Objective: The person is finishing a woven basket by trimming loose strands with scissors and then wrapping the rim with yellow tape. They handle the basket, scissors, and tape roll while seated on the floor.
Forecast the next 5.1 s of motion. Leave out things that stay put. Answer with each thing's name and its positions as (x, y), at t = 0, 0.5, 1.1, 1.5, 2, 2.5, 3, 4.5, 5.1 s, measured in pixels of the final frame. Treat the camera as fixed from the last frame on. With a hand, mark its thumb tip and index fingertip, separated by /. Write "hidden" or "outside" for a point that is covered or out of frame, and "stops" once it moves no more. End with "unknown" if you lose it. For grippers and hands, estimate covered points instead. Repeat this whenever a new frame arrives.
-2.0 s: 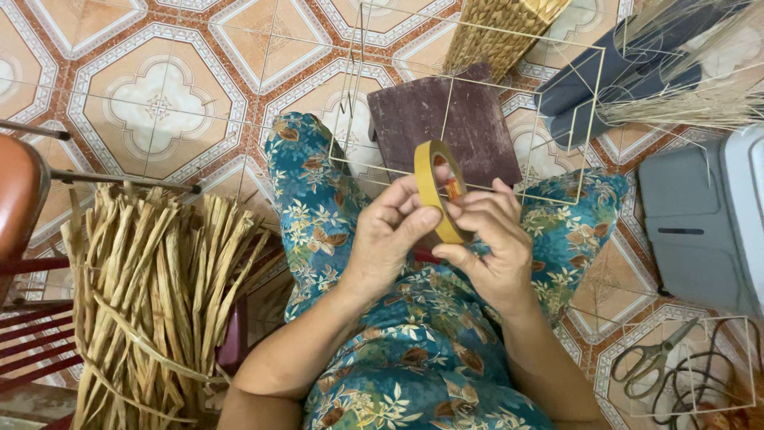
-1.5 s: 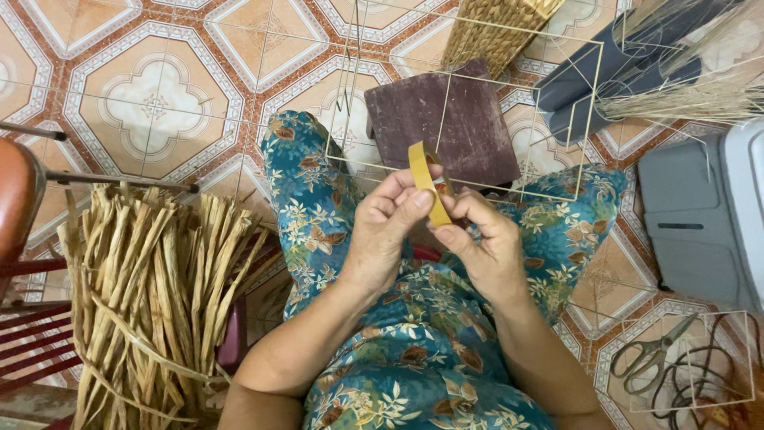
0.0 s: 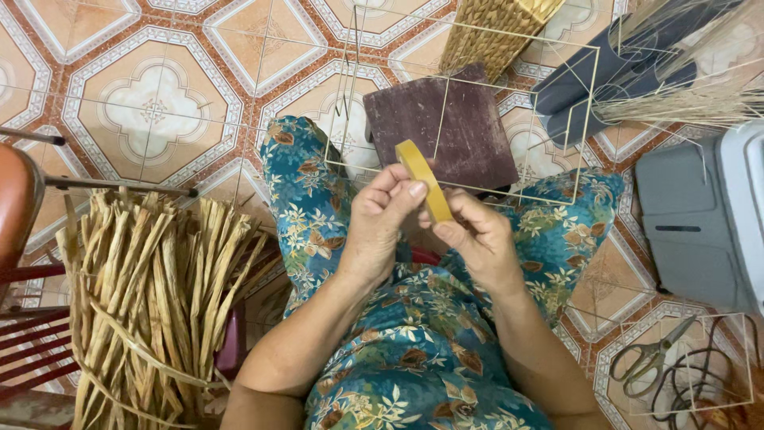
yellow tape roll: (424, 183) (432, 177) (431, 196) (442, 183) (439, 181) (443, 182) (445, 189) (452, 185) (454, 185)
left hand: (420, 186)/(430, 169) (439, 205)/(439, 162) (412, 170)/(432, 182) (439, 192)/(451, 179) (446, 197)/(451, 166) (443, 215)/(455, 174) (439, 196)/(454, 188) (455, 195)/(473, 191) (457, 200)/(474, 186)
right hand: (437, 226)/(430, 215) (436, 230)/(443, 209) (422, 247)/(428, 229) (449, 221)/(441, 203) (443, 232)/(445, 202) (443, 237)/(445, 206) (435, 241)/(441, 206) (441, 243)/(454, 207) (446, 241)/(464, 200)

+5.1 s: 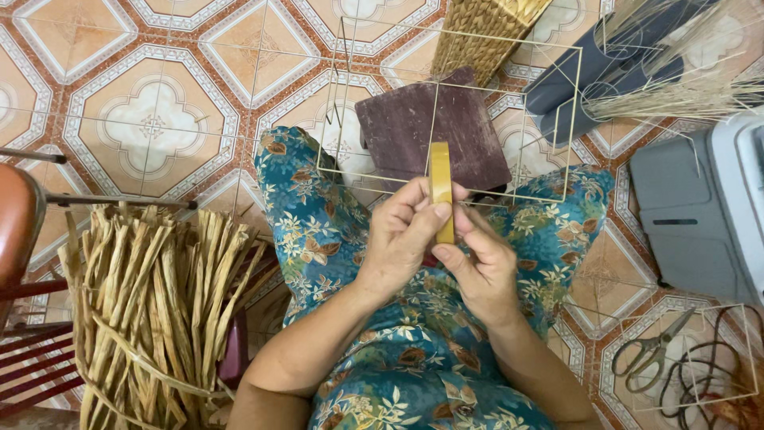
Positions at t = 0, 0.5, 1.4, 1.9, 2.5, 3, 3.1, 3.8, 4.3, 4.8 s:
yellow tape roll: (442, 191) (458, 198) (453, 196) (445, 206) (437, 194) (440, 191) (436, 193) (446, 204) stops
left hand: (444, 206)/(461, 192) (472, 261)/(464, 192) (458, 251)/(439, 185) (458, 256)/(459, 199) (440, 220)/(452, 224) (431, 227)/(456, 208) (428, 224)/(450, 220) (445, 244)/(466, 208) (443, 220)/(465, 225) (432, 238)/(453, 232)
right hand: (438, 246)/(453, 205) (475, 232)/(456, 214) (472, 236)/(444, 193) (483, 226)/(449, 228) (429, 248)/(434, 223) (428, 243)/(428, 232) (430, 240)/(428, 234) (430, 251)/(429, 234) stops

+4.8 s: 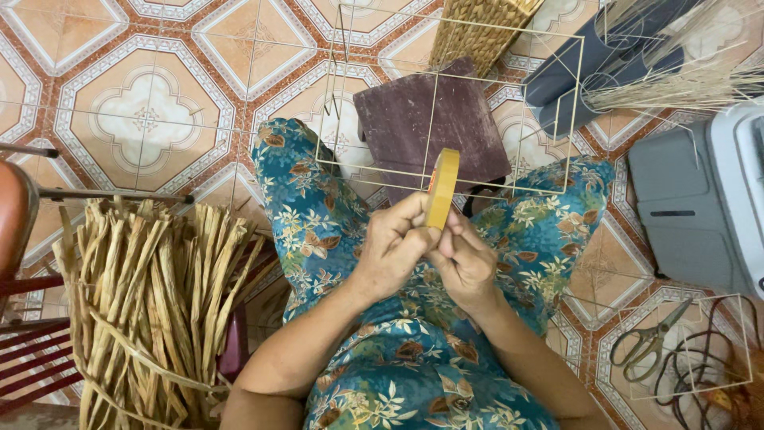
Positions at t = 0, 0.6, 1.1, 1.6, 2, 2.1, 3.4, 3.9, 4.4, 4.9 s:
left hand: (431, 229)/(452, 223) (428, 232)/(456, 212) (439, 217)/(461, 211) (437, 225)/(464, 212) (427, 229)/(455, 224) (428, 230)/(457, 223) (427, 234)/(470, 203) (426, 239)/(472, 193) stops

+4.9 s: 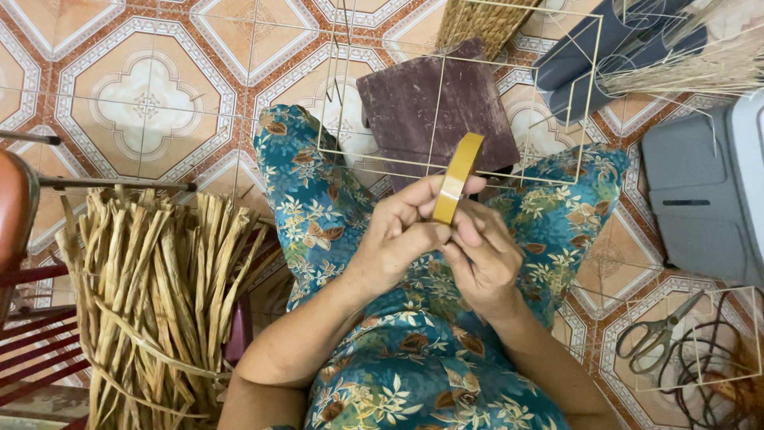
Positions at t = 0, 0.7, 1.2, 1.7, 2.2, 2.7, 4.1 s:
yellow tape roll: (456, 184) (458, 188) (459, 192) (484, 195) (500, 202) (477, 222) (495, 213)
left hand: (442, 230)/(476, 183) (437, 232)/(477, 183) (433, 237)/(477, 182) (447, 238)/(441, 217) (452, 238)/(441, 226) (450, 246)/(440, 239) (432, 237)/(428, 199)
right hand: (439, 235)/(447, 214) (438, 235)/(445, 216) (438, 245)/(447, 220) (459, 251)/(467, 225) (471, 262)/(474, 233) (475, 284)/(477, 249) (513, 255)/(510, 224)

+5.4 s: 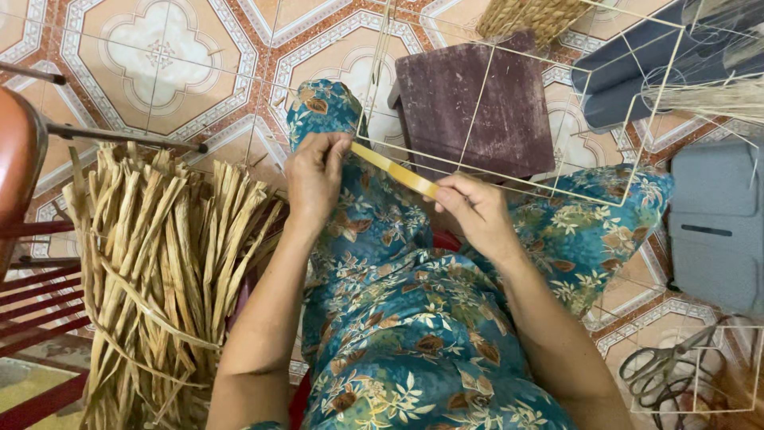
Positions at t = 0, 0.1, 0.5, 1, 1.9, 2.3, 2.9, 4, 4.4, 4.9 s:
yellow tape roll: (418, 183) (417, 179) (423, 165) (434, 163) (687, 204) (682, 201) (678, 197) (683, 193) (670, 194) (670, 194)
left hand: (345, 141)/(344, 138) (344, 135)/(343, 133) (353, 126)/(355, 118) (362, 132)/(369, 128) (355, 130)/(361, 130) (358, 130)/(363, 129) (366, 139)/(351, 133) (378, 141)/(374, 136) (399, 147)/(399, 137) (419, 148)/(396, 146)
right hand: (442, 193)/(432, 195) (438, 185)/(429, 190) (442, 170)/(432, 174) (459, 160)/(443, 169) (633, 219)/(655, 209) (625, 213)/(646, 204) (625, 208)/(644, 203) (627, 202)/(650, 195) (562, 186)/(560, 169) (435, 160)/(431, 150)

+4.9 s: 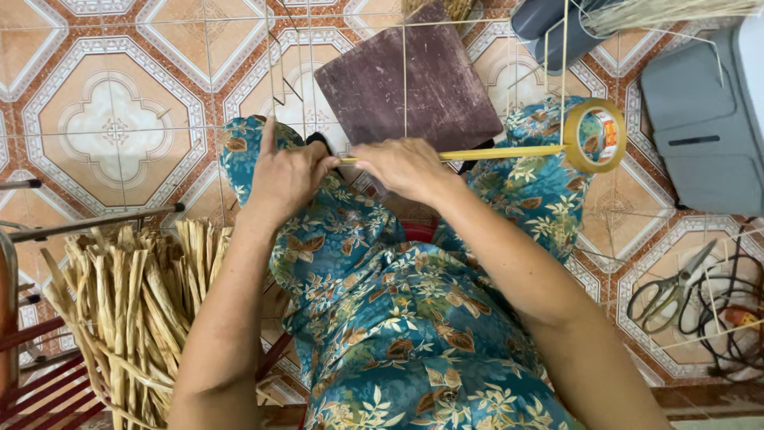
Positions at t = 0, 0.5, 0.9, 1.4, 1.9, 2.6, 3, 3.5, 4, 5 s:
yellow tape roll: (594, 136) (593, 133) (576, 143) (558, 150) (510, 277) (407, 290) (403, 320) (709, 202) (617, 172) (590, 216)
white wire basket frame: (408, 63) (406, 64) (388, 72) (396, 89) (419, 154) (433, 130) (405, 123) (406, 138) (392, 139) (402, 137)
left hand: (337, 161)/(318, 164) (358, 165)/(361, 144) (517, 168)/(525, 150) (510, 192)/(520, 181) (461, 329)/(440, 313) (344, 287)/(343, 275) (322, 283)/(324, 263) (320, 270)/(315, 265) (305, 271)/(298, 260) (538, 256)/(529, 230)
right hand: (360, 167)/(356, 157) (529, 144)/(531, 116) (549, 173)/(566, 152) (551, 192)/(567, 176) (526, 315)/(535, 276) (425, 324)/(438, 299) (441, 407)/(428, 337) (681, 263)/(684, 232) (600, 214)/(607, 172) (562, 243)/(572, 185)

